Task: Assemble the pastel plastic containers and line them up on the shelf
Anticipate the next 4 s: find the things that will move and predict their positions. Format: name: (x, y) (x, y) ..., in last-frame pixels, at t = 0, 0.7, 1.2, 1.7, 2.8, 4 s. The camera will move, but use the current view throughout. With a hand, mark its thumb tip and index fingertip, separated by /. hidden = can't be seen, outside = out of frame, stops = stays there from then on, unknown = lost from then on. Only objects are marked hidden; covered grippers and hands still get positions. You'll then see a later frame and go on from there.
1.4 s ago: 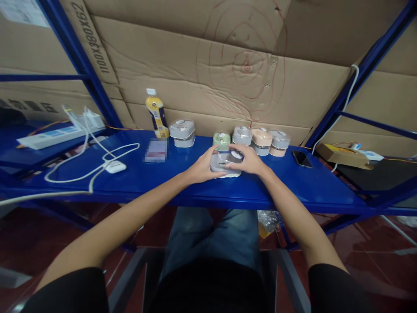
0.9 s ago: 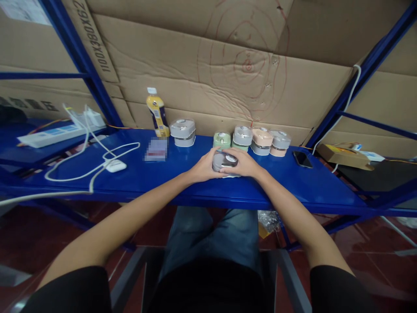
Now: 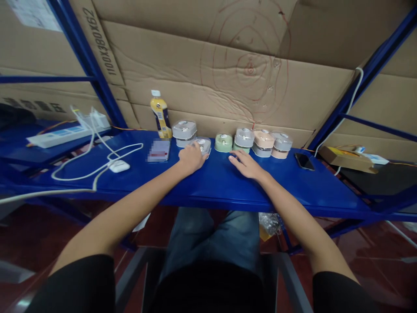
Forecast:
grey container with clear lid: (184, 130) (189, 129) (226, 161) (227, 166) (226, 164) (217, 137)
left hand: (207, 154)/(193, 142) (193, 134)/(177, 122) (223, 172)/(223, 144) (223, 176)/(227, 166) (222, 179)/(221, 152) (220, 149)/(209, 131)
right hand: (228, 158)/(226, 154) (229, 158)/(227, 158) (223, 174)/(227, 143) (241, 151)/(243, 141) (228, 173)/(225, 151) (254, 137)/(247, 136)

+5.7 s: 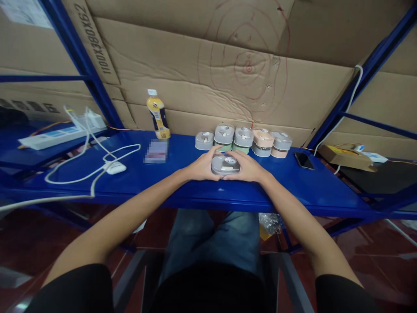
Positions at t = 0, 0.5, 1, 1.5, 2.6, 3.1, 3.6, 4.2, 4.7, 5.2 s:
grey container with clear lid: (204, 141) (204, 141) (204, 141) (204, 141) (204, 141) (207, 146) (195, 144) (182, 144) stops
grey container with clear lid: (224, 134) (224, 134) (224, 134) (224, 134) (224, 134) (225, 134) (213, 133) (202, 132) stops
grey container with clear lid: (225, 163) (226, 167) (219, 162) (224, 163) (200, 126) (207, 131) (195, 131) (181, 130) stops
green container with clear lid: (223, 147) (223, 147) (223, 147) (223, 147) (223, 147) (226, 147) (214, 146) (202, 145) stops
grey container with clear lid: (244, 136) (244, 136) (244, 136) (244, 136) (244, 136) (244, 137) (233, 135) (222, 133) stops
green container with clear lid: (241, 149) (241, 149) (241, 149) (241, 149) (241, 149) (241, 149) (231, 148) (221, 146) stops
pink container with clear lid: (263, 138) (263, 138) (263, 138) (263, 138) (263, 138) (264, 138) (252, 137) (241, 135) stops
grey container with clear lid: (261, 151) (261, 151) (261, 151) (261, 151) (261, 151) (262, 152) (249, 150) (239, 149) stops
grey container with clear lid: (282, 141) (282, 141) (282, 141) (282, 141) (282, 141) (281, 141) (269, 138) (257, 137) (253, 126) (225, 161)
pink container with clear lid: (279, 153) (279, 153) (279, 153) (279, 153) (279, 153) (279, 153) (268, 151) (257, 147) stops
left hand: (222, 179)/(226, 147) (220, 176)/(225, 169) (212, 169)/(215, 153) (222, 178)/(219, 144) (208, 135)/(189, 124) (202, 129)/(198, 130) (186, 127)/(186, 131) (175, 125)/(173, 129) (222, 148)/(217, 130) (226, 176)/(224, 152)
right hand: (223, 181)/(222, 153) (245, 149)/(243, 142) (235, 163)/(237, 142) (224, 176)/(219, 154) (266, 132)/(264, 132) (290, 138)/(287, 139) (273, 137)/(272, 138) (249, 143)/(265, 132) (255, 138)/(261, 121) (224, 176)/(223, 151)

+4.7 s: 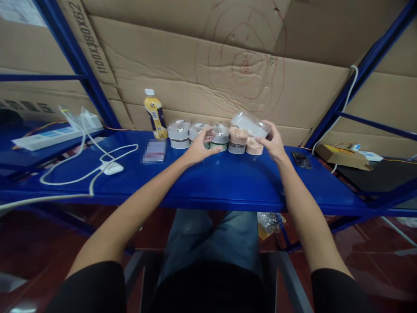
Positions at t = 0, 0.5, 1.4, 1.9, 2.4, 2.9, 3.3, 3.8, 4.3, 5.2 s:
grey container with clear lid: (251, 125) (223, 161) (201, 155) (223, 162) (225, 162) (226, 159) (226, 160) (237, 165) (238, 162) (278, 158)
left hand: (220, 148)/(215, 130) (224, 176)/(222, 151) (202, 162)/(202, 149) (224, 173)/(221, 148) (227, 178)/(223, 147) (227, 174)/(224, 148) (228, 175)/(225, 151) (225, 171)/(223, 154) (227, 172)/(227, 154) (226, 170)/(226, 159)
right hand: (252, 137)/(259, 121) (222, 176)/(221, 151) (247, 168)/(246, 154) (233, 167)/(229, 147) (224, 175)/(219, 152) (224, 171)/(220, 150) (225, 171)/(220, 151) (239, 178)/(243, 156) (231, 164)/(244, 153) (273, 151)/(286, 151)

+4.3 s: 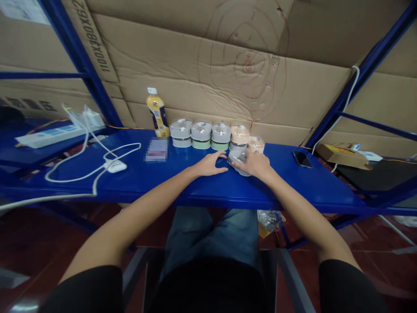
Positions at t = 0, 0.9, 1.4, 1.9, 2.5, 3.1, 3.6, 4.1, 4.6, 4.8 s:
grey container with clear lid: (240, 161) (279, 157) (271, 145) stops
pink container with clear lid: (256, 143) (256, 143) (256, 143) (256, 152) (229, 162) (221, 155) (232, 161) (230, 162) (259, 153) (256, 146)
left hand: (228, 170)/(228, 153) (227, 168)/(227, 158) (227, 169)/(227, 159) (227, 169)/(227, 159) (228, 177)/(228, 149) (219, 159)/(217, 155) (230, 174)/(224, 145) (228, 174)/(223, 147) (223, 167)/(221, 151) (223, 167)/(221, 152)
right hand: (232, 162)/(245, 152) (274, 150)/(287, 150) (269, 142)/(276, 137) (249, 157)/(257, 150) (225, 171)/(225, 151) (245, 150)/(246, 144) (228, 167)/(227, 149) (228, 174)/(225, 153) (253, 159)/(269, 151) (254, 154)/(264, 143)

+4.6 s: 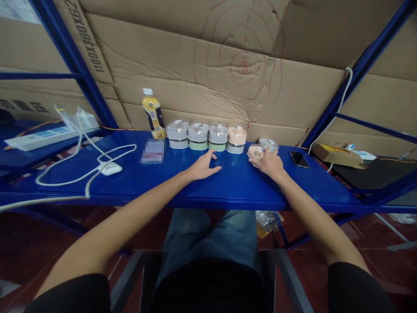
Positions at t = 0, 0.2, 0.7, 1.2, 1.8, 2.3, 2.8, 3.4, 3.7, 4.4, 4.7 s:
pink container with clear lid: (237, 135) (237, 135) (236, 134) (234, 139) (221, 164) (221, 164) (206, 151) (221, 162) (220, 164) (262, 127) (269, 137)
pink container with clear lid: (255, 154) (252, 146) stops
left hand: (221, 168)/(218, 152) (220, 168)/(218, 153) (221, 168)/(219, 155) (220, 161)/(215, 142) (218, 179)/(217, 154) (220, 173)/(223, 165) (207, 160)/(205, 146) (220, 177)/(216, 149) (219, 179)/(215, 150) (215, 166)/(210, 148) (215, 166)/(210, 149)
right hand: (250, 159)/(265, 152) (251, 154)/(261, 143) (231, 138)/(244, 132) (240, 144)/(242, 134) (220, 178)/(217, 154) (240, 149)/(243, 142) (238, 155)/(241, 143) (219, 173)/(215, 152) (218, 175)/(214, 154) (253, 137)/(266, 122) (262, 140)/(277, 135)

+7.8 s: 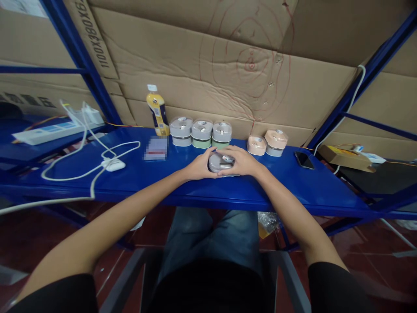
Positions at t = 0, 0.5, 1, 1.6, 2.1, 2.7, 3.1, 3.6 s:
grey container with clear lid: (222, 131) (222, 131) (222, 131) (220, 130) (228, 133) (222, 161) (225, 163) (203, 152)
grey container with clear lid: (222, 162) (224, 161) (239, 152) (238, 143) stops
left hand: (222, 177)/(219, 148) (222, 175)/(217, 148) (216, 166)/(215, 151) (216, 167)/(216, 153) (218, 160)/(210, 140) (221, 176)/(219, 148) (220, 170)/(222, 165) (201, 157)/(198, 155)
right hand: (219, 176)/(214, 153) (227, 176)/(220, 152) (239, 159)/(247, 151) (214, 136)/(228, 128) (231, 139)/(237, 129) (220, 171)/(220, 150) (240, 148)/(241, 141) (244, 166)/(246, 154)

